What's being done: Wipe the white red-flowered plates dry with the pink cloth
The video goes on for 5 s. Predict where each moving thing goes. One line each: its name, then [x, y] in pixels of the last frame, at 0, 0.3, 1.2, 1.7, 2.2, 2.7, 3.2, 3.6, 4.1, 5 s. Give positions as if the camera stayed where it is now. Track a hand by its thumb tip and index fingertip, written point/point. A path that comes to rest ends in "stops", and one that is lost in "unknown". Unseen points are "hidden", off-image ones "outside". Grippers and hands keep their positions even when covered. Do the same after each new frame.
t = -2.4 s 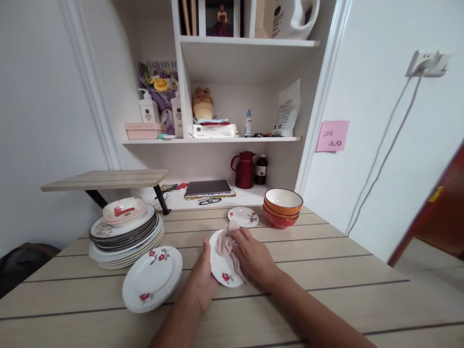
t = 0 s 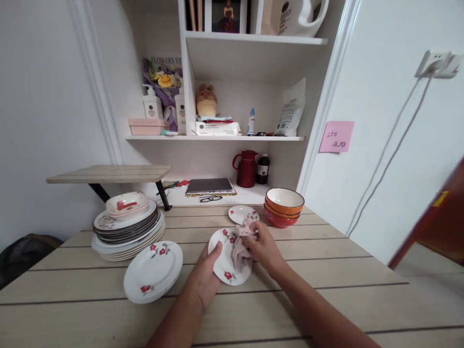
pink cloth: [243, 242] [241, 234] [227, 254] [227, 240] [222, 257] [233, 256] [235, 244] [225, 263] [234, 254] [227, 269]
left hand: [224, 242]/[227, 232] [227, 245]/[228, 235] [218, 239]/[227, 233] [214, 237]/[232, 234] [212, 236]/[232, 234] [210, 236]/[229, 233] [210, 236]/[229, 232] [211, 236]/[233, 236] [208, 236]/[228, 232] [216, 237]/[233, 238]
right hand: [245, 235]/[249, 234] [245, 236]/[251, 235] [239, 258]/[226, 244] [233, 246]/[220, 234] [231, 262]/[216, 250] [241, 263]/[228, 251] [240, 248]/[230, 236] [231, 264]/[217, 248] [241, 257]/[230, 246] [235, 270]/[221, 260]

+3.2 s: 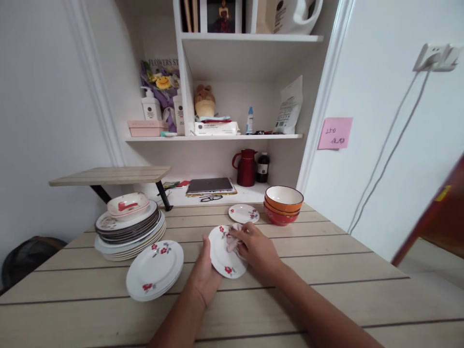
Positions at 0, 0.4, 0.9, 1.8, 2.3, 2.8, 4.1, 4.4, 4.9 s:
pink cloth: [235, 242] [225, 261] [234, 252] [227, 267] [233, 238] [225, 251] [226, 265] [228, 238] [235, 265]
left hand: [210, 234]/[229, 230] [211, 234]/[233, 234] [208, 234]/[227, 230] [215, 236]/[233, 236] [220, 238]/[231, 234] [213, 236]/[227, 231] [211, 235]/[234, 235] [218, 237]/[231, 232] [214, 237]/[226, 233]
right hand: [240, 246]/[230, 234] [231, 261]/[217, 246] [241, 255]/[230, 244] [235, 267]/[221, 257] [239, 245]/[227, 231] [232, 268]/[221, 250] [239, 273]/[223, 272] [239, 245]/[222, 233] [243, 270]/[229, 264]

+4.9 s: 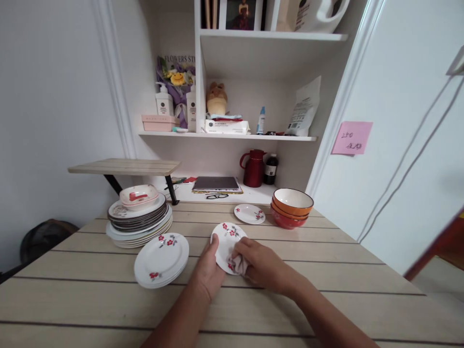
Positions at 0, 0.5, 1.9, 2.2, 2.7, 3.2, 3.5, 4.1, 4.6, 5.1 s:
pink cloth: [239, 263] [248, 241] [223, 247] [243, 259] [223, 243] [247, 244] [222, 242] [248, 240] [226, 253] [246, 240]
left hand: [220, 234]/[231, 231] [224, 235]/[232, 230] [212, 232]/[235, 231] [218, 232]/[236, 231] [215, 232]/[234, 229] [220, 232]/[234, 229] [218, 232]/[233, 227] [218, 231]/[235, 228] [211, 231]/[234, 229] [219, 232]/[232, 228]
right hand: [247, 268]/[234, 261] [259, 247]/[243, 239] [233, 258]/[213, 242] [258, 265]/[234, 257] [232, 249]/[216, 233] [255, 251]/[238, 236] [231, 250]/[215, 231] [259, 247]/[241, 233] [237, 260]/[216, 245] [256, 247]/[239, 232]

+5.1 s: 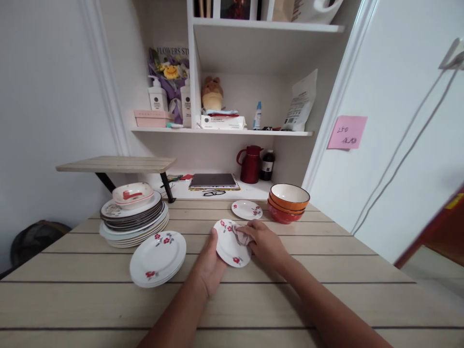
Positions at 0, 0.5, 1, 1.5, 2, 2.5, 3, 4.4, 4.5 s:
pink cloth: [244, 236] [225, 246] [244, 234] [226, 264] [242, 236] [223, 258] [243, 231] [229, 237] [230, 241]
right hand: [253, 242]/[236, 228] [234, 255]/[214, 240] [250, 240]/[235, 227] [240, 268]/[216, 265] [249, 241]/[235, 229] [238, 266]/[216, 266] [249, 238]/[237, 235] [244, 253]/[228, 248] [244, 256]/[227, 254]

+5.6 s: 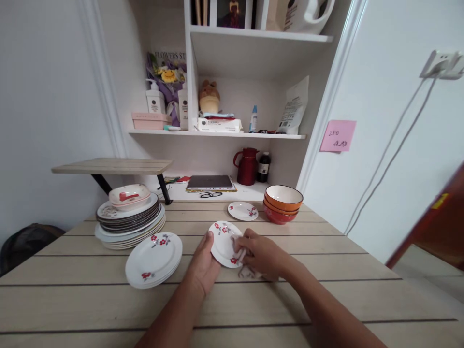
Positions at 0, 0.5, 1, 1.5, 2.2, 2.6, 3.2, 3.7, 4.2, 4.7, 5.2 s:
small white red-flowered plate: [227, 244] [228, 244] [226, 242] [217, 236] [240, 235] [244, 232] [231, 242] [232, 241] [228, 242] stops
pink cloth: [243, 258] [232, 232] [224, 258] [224, 253] [234, 280] [238, 278] [216, 241] [221, 246] [235, 251] [224, 246] [224, 247]
left hand: [214, 231]/[221, 226] [213, 229]/[224, 225] [222, 236]/[220, 225] [213, 233]/[207, 225] [217, 232]/[209, 215] [243, 300]/[251, 260] [224, 253]/[223, 226] [211, 250]/[222, 231] [237, 259]/[239, 233] [220, 247]/[228, 229] [220, 243]/[224, 226]
right hand: [247, 259]/[237, 252] [236, 241]/[226, 232] [228, 275]/[217, 248] [238, 230]/[239, 215] [244, 233]/[238, 229] [250, 228]/[248, 221] [240, 226]/[232, 226] [241, 225]/[233, 225] [242, 225]/[229, 226] [245, 223]/[227, 224] [242, 225]/[228, 225]

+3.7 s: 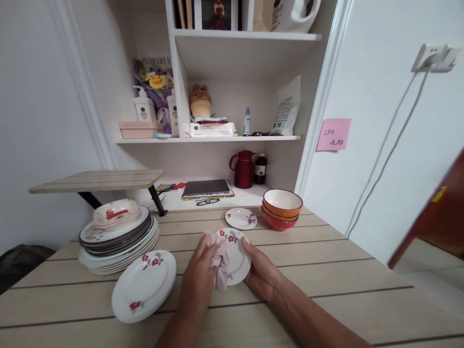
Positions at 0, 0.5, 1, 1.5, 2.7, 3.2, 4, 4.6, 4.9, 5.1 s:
small white red-flowered plate: [230, 256] [225, 258] [228, 254] [225, 256] [236, 249] [228, 250] [222, 257] [224, 266] [228, 255] [237, 249]
pink cloth: [219, 260] [234, 266] [222, 259] [222, 261] [223, 266] [243, 278] [238, 272] [224, 263] [239, 274] [230, 275]
left hand: [208, 266]/[219, 244] [236, 275]/[237, 246] [218, 263]/[225, 243] [218, 258]/[221, 239] [216, 262]/[226, 241] [240, 278]/[249, 255] [236, 269]/[243, 248] [223, 258]/[226, 237] [237, 274]/[247, 254] [227, 270]/[235, 252]
right hand: [239, 237]/[230, 237] [239, 237]/[226, 238] [243, 235]/[224, 237] [239, 238]/[225, 238] [250, 232]/[234, 233] [245, 235]/[227, 241] [240, 238]/[224, 241] [236, 242]/[219, 246] [247, 233]/[227, 239] [250, 230]/[235, 233]

